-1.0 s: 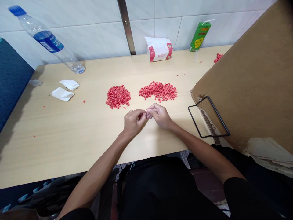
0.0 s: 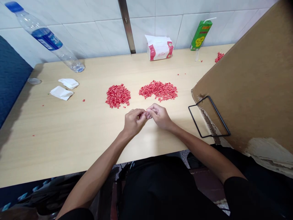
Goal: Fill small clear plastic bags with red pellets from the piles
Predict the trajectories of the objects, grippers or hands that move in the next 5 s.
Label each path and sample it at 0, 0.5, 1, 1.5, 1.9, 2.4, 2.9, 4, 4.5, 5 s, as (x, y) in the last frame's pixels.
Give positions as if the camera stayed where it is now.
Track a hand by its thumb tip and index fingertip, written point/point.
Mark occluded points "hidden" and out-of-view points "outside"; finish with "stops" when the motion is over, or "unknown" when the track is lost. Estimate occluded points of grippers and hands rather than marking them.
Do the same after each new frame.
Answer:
left hand: (145, 114)/(147, 115) (145, 113)/(147, 111) (146, 113)/(147, 112) (146, 113)/(147, 113) (147, 113)/(147, 112) (125, 99)/(125, 99) (135, 104)/(135, 105) (138, 109)/(139, 112) (139, 109)/(139, 111) (139, 109)/(143, 108)
right hand: (146, 110)/(147, 113) (149, 107)/(148, 110) (148, 110)/(146, 111) (148, 111)/(146, 112) (148, 110)/(148, 113) (162, 99)/(161, 97) (144, 99)/(143, 98) (152, 101)/(150, 99) (142, 113)/(141, 113) (142, 110)/(142, 112)

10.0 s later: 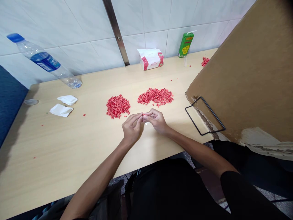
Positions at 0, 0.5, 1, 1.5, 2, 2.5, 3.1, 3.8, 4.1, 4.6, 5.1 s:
left hand: (142, 117)/(144, 114) (136, 113)/(137, 112) (137, 118)/(137, 118) (143, 121)/(141, 123) (144, 121)/(144, 118) (142, 119)/(142, 117) (141, 119)/(141, 117) (142, 120)/(143, 118) (142, 121)/(143, 119) stops
right hand: (144, 117)/(146, 117) (147, 113)/(147, 110) (153, 105)/(153, 106) (150, 108)/(150, 109) (154, 105)/(156, 104) (147, 115)/(148, 113) (146, 117)/(144, 114) (147, 113)/(148, 119) (146, 118)/(148, 122) (149, 118)/(150, 120) (147, 121)/(150, 120)

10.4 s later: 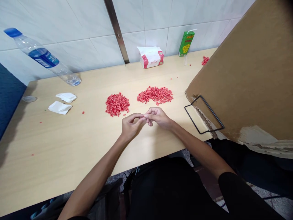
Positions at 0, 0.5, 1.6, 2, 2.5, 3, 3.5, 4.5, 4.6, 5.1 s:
left hand: (145, 119)/(144, 117) (125, 106)/(123, 103) (143, 117)/(143, 118) (141, 115)/(141, 117) (141, 114)/(141, 116) (142, 114)/(141, 116) (143, 115)/(142, 117) (145, 121)/(145, 122) (145, 120)/(145, 122) (144, 118)/(143, 121)
right hand: (144, 116)/(146, 117) (158, 103)/(158, 103) (159, 101)/(158, 101) (148, 111)/(149, 109) (145, 117)/(147, 114) (149, 110)/(152, 115) (149, 110)/(150, 118) (147, 122)/(149, 123) (147, 121)/(149, 122) (148, 118)/(148, 121)

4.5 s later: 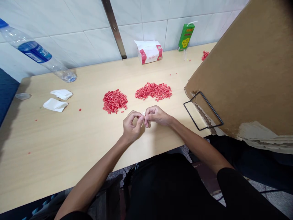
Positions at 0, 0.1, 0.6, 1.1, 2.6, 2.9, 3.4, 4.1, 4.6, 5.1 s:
right hand: (145, 118)/(147, 119) (145, 118)/(147, 119) (146, 115)/(146, 118) (145, 115)/(148, 115) (146, 116)/(148, 112) stops

